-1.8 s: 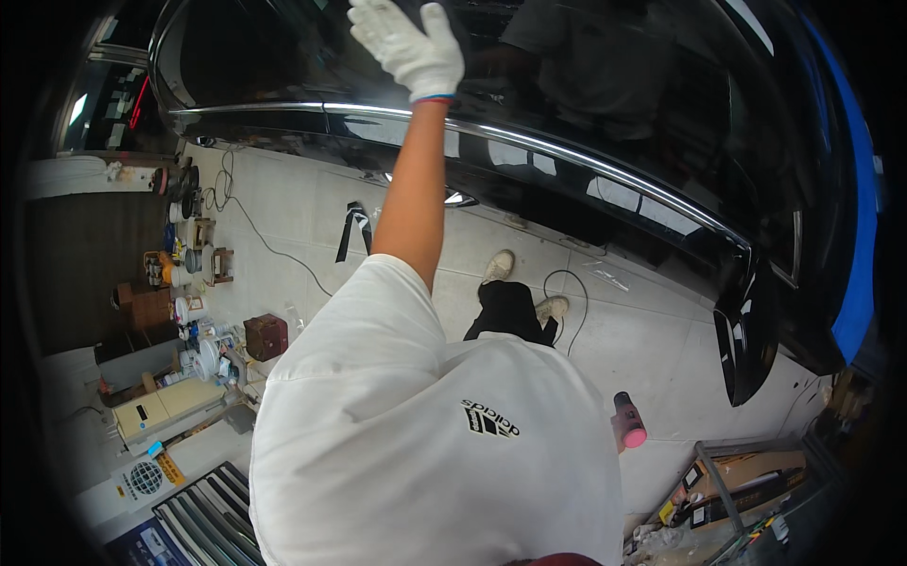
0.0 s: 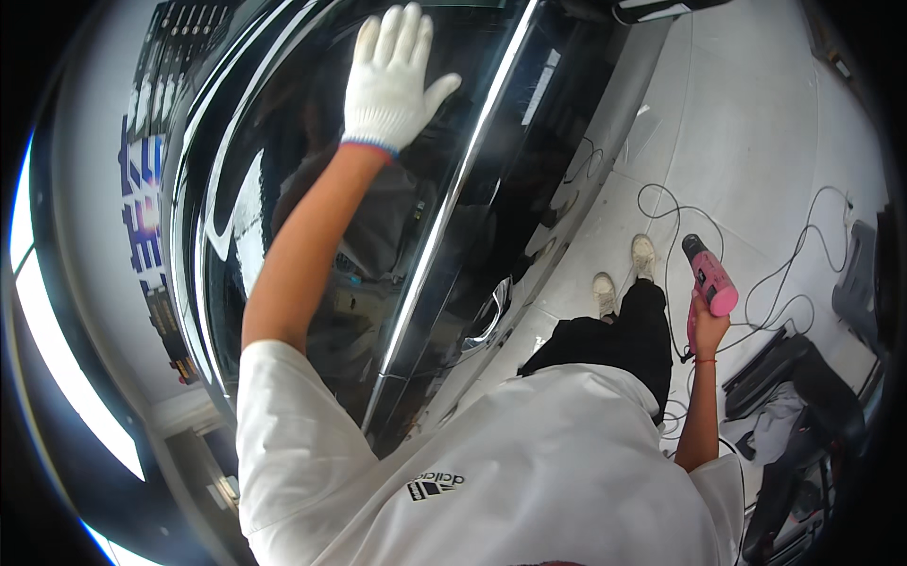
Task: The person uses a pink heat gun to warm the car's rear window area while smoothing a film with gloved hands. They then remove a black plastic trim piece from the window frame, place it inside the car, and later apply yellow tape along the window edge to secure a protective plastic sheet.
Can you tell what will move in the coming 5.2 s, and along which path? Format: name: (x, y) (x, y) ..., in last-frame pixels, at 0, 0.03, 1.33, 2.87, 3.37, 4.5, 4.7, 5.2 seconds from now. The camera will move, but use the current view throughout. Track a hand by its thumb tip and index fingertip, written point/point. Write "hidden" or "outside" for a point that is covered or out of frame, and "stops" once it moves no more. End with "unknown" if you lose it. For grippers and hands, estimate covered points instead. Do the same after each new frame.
pink heat gun: (711, 279) (704, 274) (666, 336) (487, 380) (491, 412) (524, 373) (536, 367) (555, 337)
left hand: (451, 78)/(422, 24) (466, 66)/(441, 10) (433, 172)/(392, 117) (377, 320)/(348, 291) (393, 332)/(361, 300) (445, 296)/(406, 267) (408, 262)/(352, 246) (428, 238)/(375, 217)
right hand: (699, 290)/(706, 287) (696, 288)/(705, 283) (647, 351)/(661, 345) (493, 411)/(503, 392) (503, 443)/(511, 427) (518, 408)/(538, 393) (525, 402)/(544, 389) (549, 379)/(567, 365)

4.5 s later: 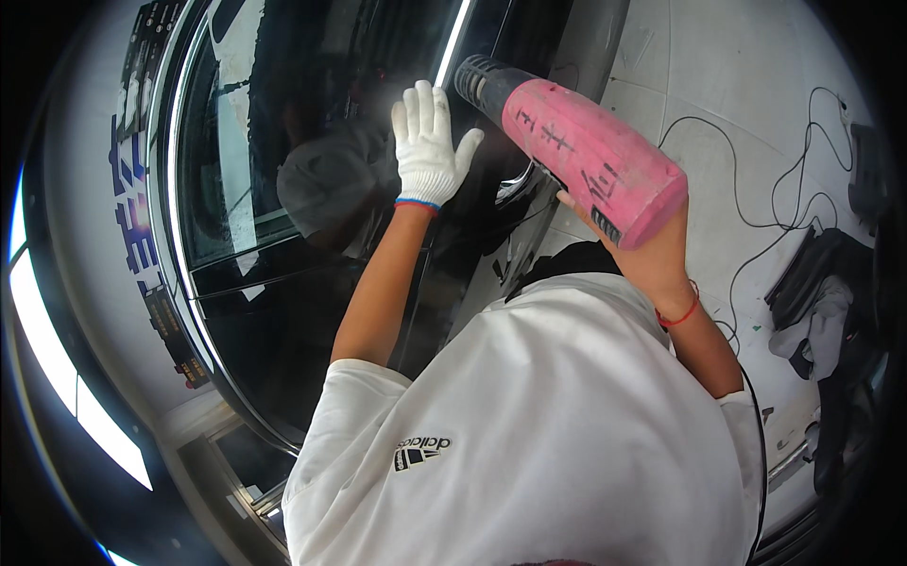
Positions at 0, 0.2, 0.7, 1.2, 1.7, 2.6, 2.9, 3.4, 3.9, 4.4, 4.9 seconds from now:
pink heat gun: (578, 149) (590, 141) (602, 104) (606, 44) (622, 11) outside outside outside outside outside (783, 48)
left hand: (461, 125)/(416, 86) (419, 79)/(357, 61) (439, 60)/(384, 36) (473, 47)/(424, 12) (491, 35)/outside (507, 1)/outside outside outside outside outside outside
right hand: (580, 211)/(602, 180) (588, 199)/(607, 175) (611, 159)/(626, 139) (627, 91)/(632, 67) (643, 54)/(653, 40) (661, 12)/outside outside outside outside outside (783, 63)/(790, 64)

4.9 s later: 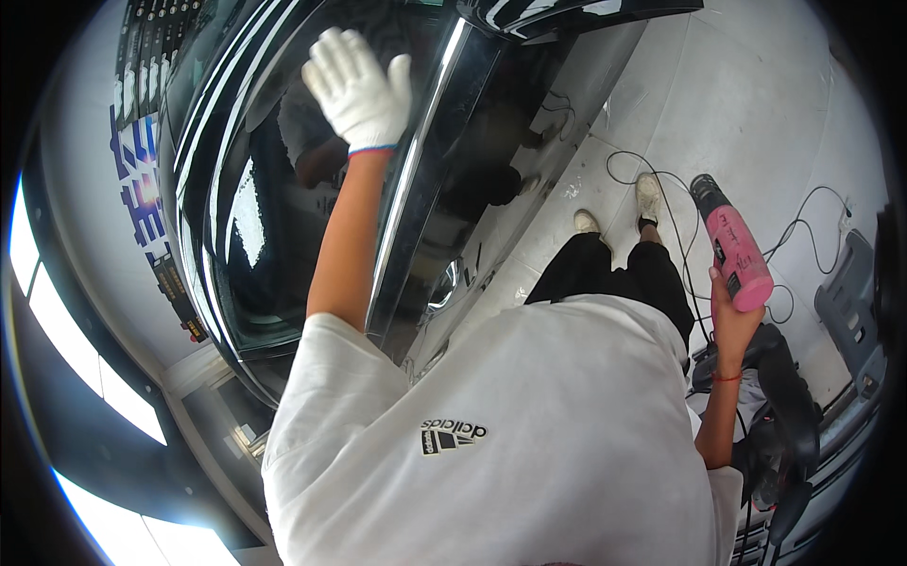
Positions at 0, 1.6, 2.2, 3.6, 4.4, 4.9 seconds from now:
pink heat gun: (734, 248) (680, 276) (520, 256) (518, 348) (422, 353) (444, 349)
left hand: (410, 53)/(357, 31) (391, 220)/(390, 174) (413, 274)/(405, 241) (367, 329)/(370, 298) (367, 321)/(357, 295) (347, 270)/(319, 251)
right hand: (715, 270)/(732, 264) (654, 289)/(668, 287) (496, 302)/(506, 284) (499, 353)/(503, 350) (428, 376)/(438, 370) (445, 373)/(450, 367)

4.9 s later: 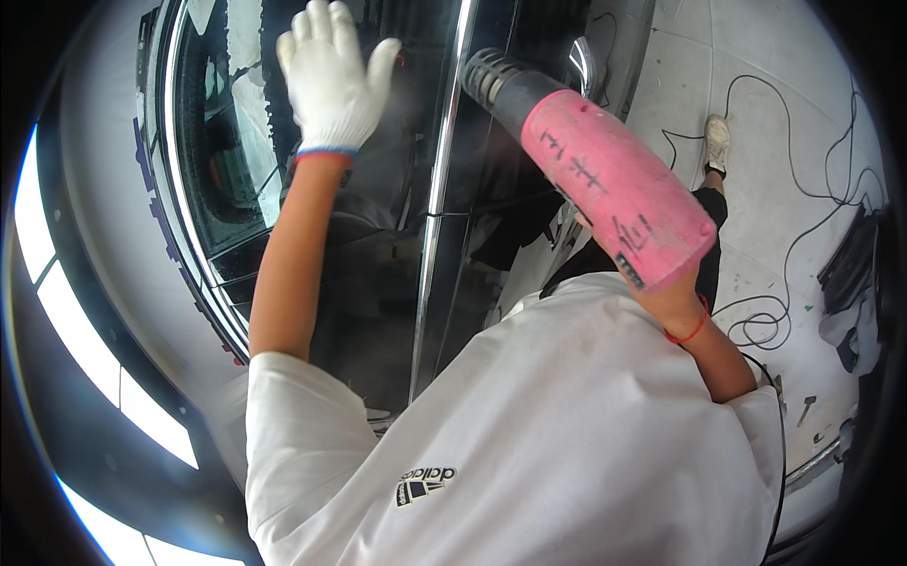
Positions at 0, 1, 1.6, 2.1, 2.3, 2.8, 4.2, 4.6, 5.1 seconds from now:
pink heat gun: (602, 174) (605, 84) (646, 32) outside outside outside hidden hidden hidden
left hand: (405, 50)/(361, 7) (418, 74)/(360, 43) (453, 22)/outside outside (531, 43)/outside outside outside outside unknown
right hand: (609, 237)/(620, 212) (613, 139)/(631, 109) (659, 81)/(672, 53) (697, 18)/outside (681, 3)/outside outside unknown

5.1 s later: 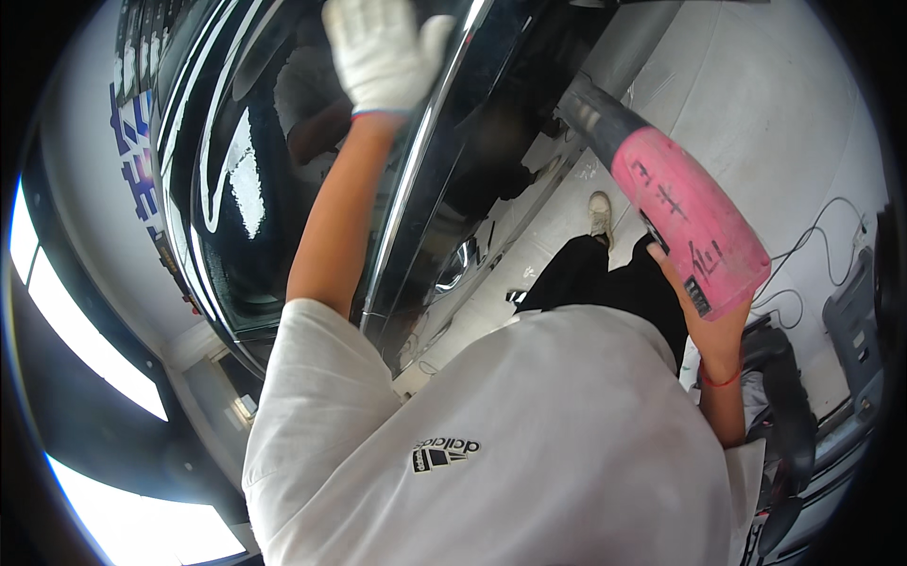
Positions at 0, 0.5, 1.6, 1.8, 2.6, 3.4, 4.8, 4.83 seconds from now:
pink heat gun: (680, 208) (702, 233) (679, 181) (751, 221) (760, 253) (777, 271) (579, 139) (581, 137)
left hand: (450, 18)/outside (424, 110)/(370, 84) (508, 93)/(470, 35) (451, 119)/(407, 66) (412, 142)/(353, 142) (489, 69)/(428, 27) (357, 89)/(312, 43) (354, 85)/(309, 40)
right hand: (663, 262)/(685, 233) (683, 276)/(709, 252) (658, 223)/(677, 202) (730, 244)/(743, 234) (742, 270)/(750, 263) (755, 289)/(763, 282) (572, 196)/(594, 168) (573, 196)/(595, 168)

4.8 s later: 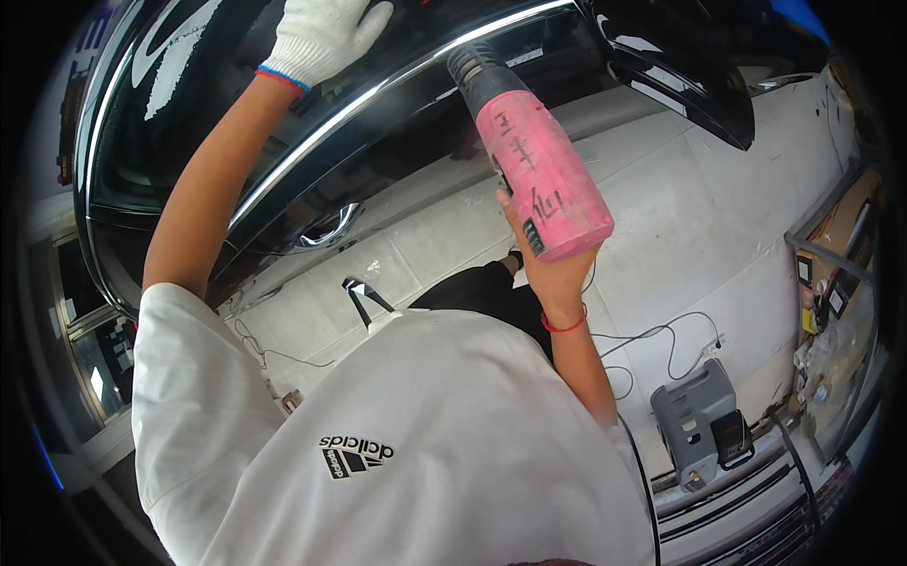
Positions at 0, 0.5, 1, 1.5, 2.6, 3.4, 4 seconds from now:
pink heat gun: (536, 161) (582, 216) (650, 310) (656, 311) (719, 322) (683, 340) (675, 350)
left hand: (383, 7)/outside (496, 84)/(497, 20) (523, 54)/outside (339, 145)/(307, 105) (718, 375)/(696, 358) (450, 323)/(436, 312) (413, 259)/(414, 256)
right hand: (502, 203)/(532, 190) (552, 242)/(573, 226) (628, 318)/(635, 322) (629, 324)/(637, 324) (739, 329)/(721, 312) (729, 380)/(728, 383) (686, 361)/(681, 365)

